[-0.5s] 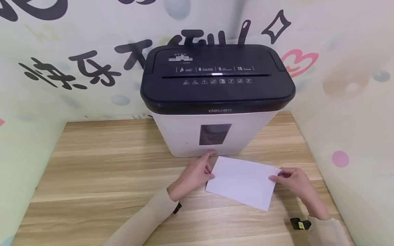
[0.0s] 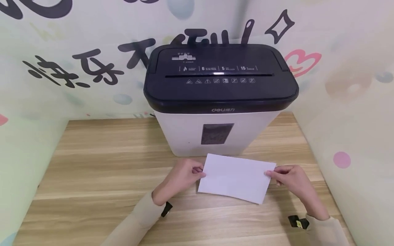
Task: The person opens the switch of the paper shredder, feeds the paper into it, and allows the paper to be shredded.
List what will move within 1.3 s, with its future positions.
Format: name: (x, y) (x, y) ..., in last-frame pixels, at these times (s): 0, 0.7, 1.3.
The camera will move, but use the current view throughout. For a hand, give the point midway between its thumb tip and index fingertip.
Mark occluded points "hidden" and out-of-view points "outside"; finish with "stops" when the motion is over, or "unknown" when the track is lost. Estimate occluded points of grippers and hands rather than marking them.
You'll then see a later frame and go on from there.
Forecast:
white sheet of paper: (236, 178) (225, 173) (215, 160)
left hand: (205, 174) (188, 173) (172, 167)
right hand: (267, 174) (258, 165) (257, 151)

